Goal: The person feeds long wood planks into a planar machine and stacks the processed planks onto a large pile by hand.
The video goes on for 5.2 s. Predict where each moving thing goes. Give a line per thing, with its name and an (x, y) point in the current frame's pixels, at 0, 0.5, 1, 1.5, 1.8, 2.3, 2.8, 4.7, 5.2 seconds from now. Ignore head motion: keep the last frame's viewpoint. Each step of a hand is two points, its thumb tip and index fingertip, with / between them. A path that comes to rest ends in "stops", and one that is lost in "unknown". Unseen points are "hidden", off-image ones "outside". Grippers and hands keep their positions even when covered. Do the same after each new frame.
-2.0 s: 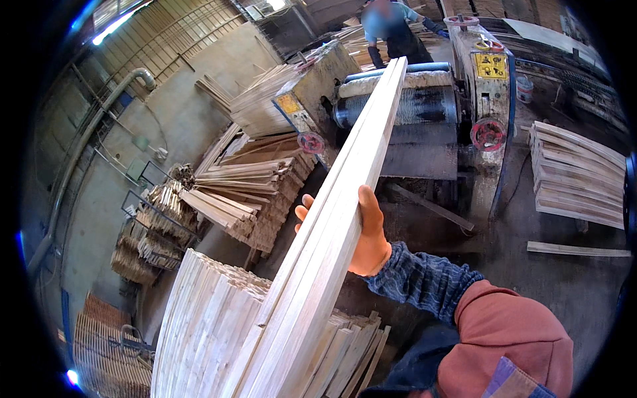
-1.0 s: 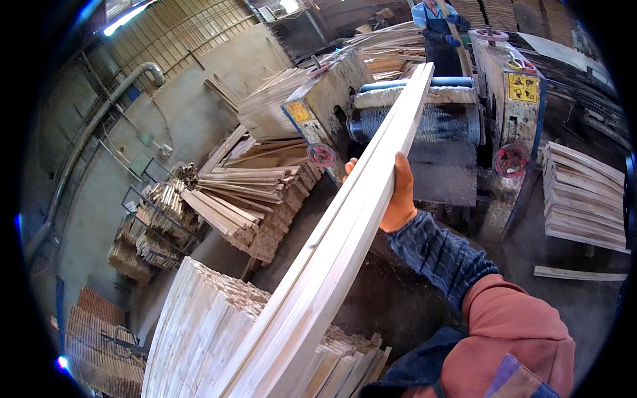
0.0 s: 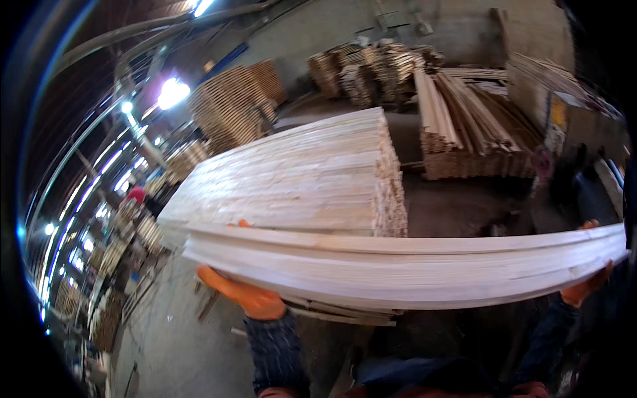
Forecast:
bundle of long wood planks: (408, 267) (560, 274) (562, 274) (554, 276) (584, 281) (589, 269) (568, 293) (568, 293) hidden
bundle of long wood planks: hidden hidden hidden hidden hidden (595, 186) (505, 208) (199, 222) (235, 214)
left hand: (211, 269)/(208, 240) (193, 267)/(214, 237) (289, 295)/(288, 250) (331, 311)/(321, 262) (344, 321)/(331, 269) (349, 336)/(337, 282) (338, 321)/(354, 274) (195, 218)/(161, 213) unknown
right hand: (610, 264)/(596, 222) (610, 281)/(593, 231) (612, 282)/(599, 239) (606, 281)/(603, 242) (600, 235)/(590, 207) (594, 201)/(585, 175) (539, 231)/(530, 189) (329, 232)/(330, 198) (340, 246)/(333, 201)

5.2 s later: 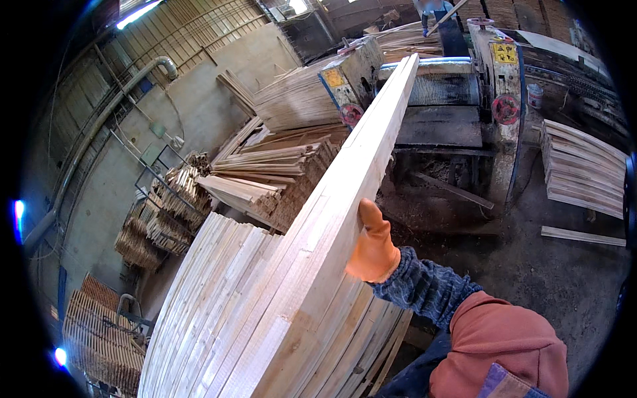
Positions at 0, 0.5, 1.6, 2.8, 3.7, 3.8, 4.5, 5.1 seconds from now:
bundle of long wood planks: (317, 234) (346, 173) (381, 119) (410, 52) (437, 47) (438, 47) (429, 66) hidden
right hand: (376, 202)/(327, 195) (404, 124)/(368, 119) (432, 78)/(412, 77) (415, 97)/(397, 93) (433, 77)/(413, 77) (434, 76)/(414, 76) (445, 69)/(427, 68) (431, 145)/(419, 152)

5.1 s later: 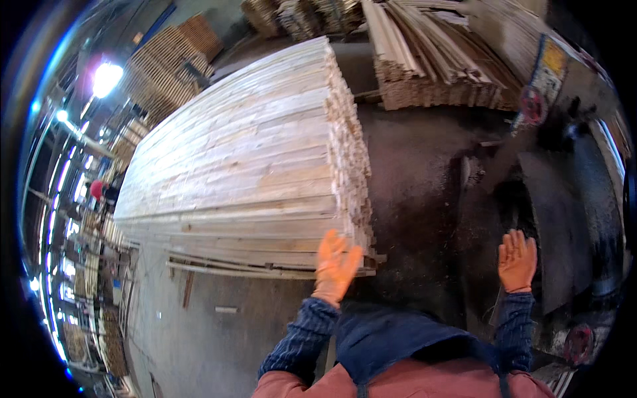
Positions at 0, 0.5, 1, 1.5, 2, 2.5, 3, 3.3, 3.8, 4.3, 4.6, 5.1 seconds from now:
bundle of long wood planks: (234, 229) (206, 228) (183, 227) (151, 229) (168, 225) (308, 243) (388, 247) (412, 258) (353, 256) (351, 269) (387, 273) (446, 258)
left hand: (355, 248)/(334, 231) (225, 239)/(221, 245) (215, 232)/(224, 233) (233, 249)/(252, 242) (199, 255)/(199, 236) (221, 263)/(219, 254) (333, 276)/(334, 239) (356, 285)/(361, 250) (286, 279)/(285, 251) (274, 286)/(270, 254) (266, 289)/(265, 261) (291, 291)/(293, 257)
right hand: (532, 244)/(519, 229) (360, 230)/(373, 218) (373, 220)/(383, 220) (209, 245)/(223, 236) (273, 271)/(286, 255) (386, 290)/(370, 249) (410, 272)/(390, 233) (420, 274)/(398, 243) (443, 270)/(432, 234) (421, 282)/(396, 248) (446, 282)/(427, 244) (377, 279)/(374, 244)

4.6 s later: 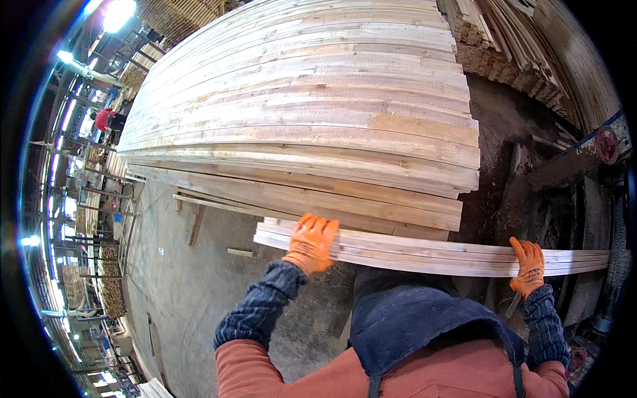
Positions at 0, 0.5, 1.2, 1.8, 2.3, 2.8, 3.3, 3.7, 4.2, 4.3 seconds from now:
bundle of long wood planks: (478, 261) (530, 262) hidden hidden hidden hidden hidden hidden hidden hidden
bundle of long wood planks: (304, 167) (304, 167) (239, 154) (205, 176) (226, 178) (415, 237) (526, 253) (540, 269) (502, 250) (500, 256)
left hand: (332, 256)/(337, 222) (369, 264)/(379, 224) (236, 153)/(251, 162) (269, 197)/(283, 188) (260, 206)/(255, 180) (256, 218)/(260, 196) (391, 239)/(402, 207) (433, 264)/(450, 229) (382, 255)/(387, 217) (394, 262)/(400, 224)
right hand: (516, 280)/(515, 239) (473, 267)/(477, 228) (481, 182)/(482, 177) (308, 192)/(310, 163) (331, 231)/(327, 208) (432, 273)/(419, 226) (497, 269)/(503, 224) (483, 265)/(482, 230) (497, 272)/(503, 233) (484, 273)/(483, 235)

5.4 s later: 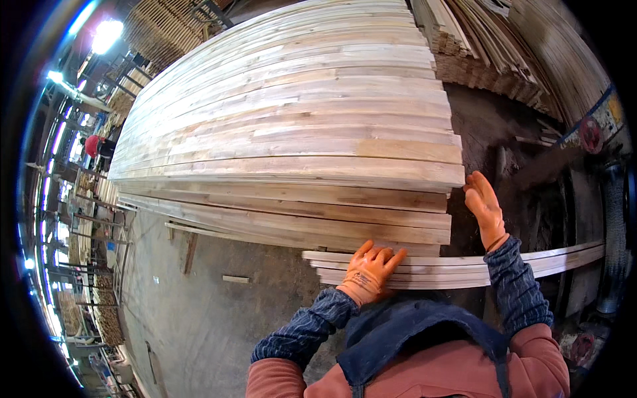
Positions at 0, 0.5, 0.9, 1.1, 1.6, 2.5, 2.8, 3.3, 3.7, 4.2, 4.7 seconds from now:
bundle of long wood planks: (483, 272) (466, 273) (466, 273) (466, 273) (466, 273) (466, 273) (466, 273) hidden hidden hidden hidden
bundle of long wood planks: (289, 182) (242, 183) (230, 178) (242, 196) (224, 224) (403, 246) (431, 252) (422, 271) (433, 269) (445, 272) (487, 264)
left hand: (390, 288)/(402, 249) (239, 170)/(246, 175) (233, 168)/(243, 170) (251, 191)/(258, 185) (256, 231)/(275, 229) (205, 218)/(211, 211) (302, 233)/(294, 220) (349, 278)/(347, 253) (358, 275)/(356, 239) (337, 272)/(339, 231) (372, 281)/(380, 244)
right hand: (470, 195)/(473, 175) (460, 174)/(468, 166) (458, 187)/(470, 163) (370, 191)/(363, 158) (309, 253)/(305, 227) (461, 266)/(442, 230) (450, 266)/(435, 231) (490, 285)/(483, 247) (509, 280)/(509, 242) (499, 281)/(494, 243) (457, 215)/(467, 196)

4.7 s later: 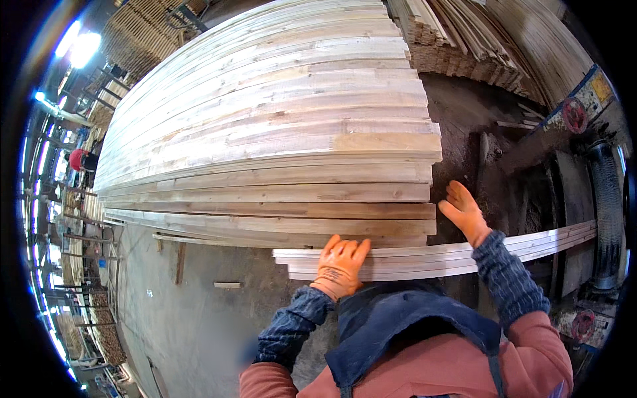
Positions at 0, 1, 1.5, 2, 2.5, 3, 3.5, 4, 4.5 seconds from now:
bundle of long wood planks: (478, 256) (414, 219) (414, 219) (414, 219) (414, 219) (414, 219) (414, 219) hidden hidden
bundle of long wood planks: (274, 179) (194, 196) (187, 192) (162, 203) (157, 208) (275, 208) (496, 233) (522, 242) (484, 234)
left hand: (363, 278)/(367, 240) (244, 185)/(252, 203) (243, 191)/(259, 189) (261, 196)/(280, 193) (271, 239)/(276, 221) (224, 240)/(223, 207) (307, 247)/(315, 221) (391, 269)/(396, 231) (340, 256)/(340, 225)
right hand: (443, 205)/(452, 184) (452, 192)/(449, 186) (456, 184)/(453, 182) (397, 173)/(386, 139) (310, 236)/(310, 201) (484, 267)/(471, 230) (498, 256)/(499, 218) (465, 259)/(454, 225) (501, 256)/(502, 218)

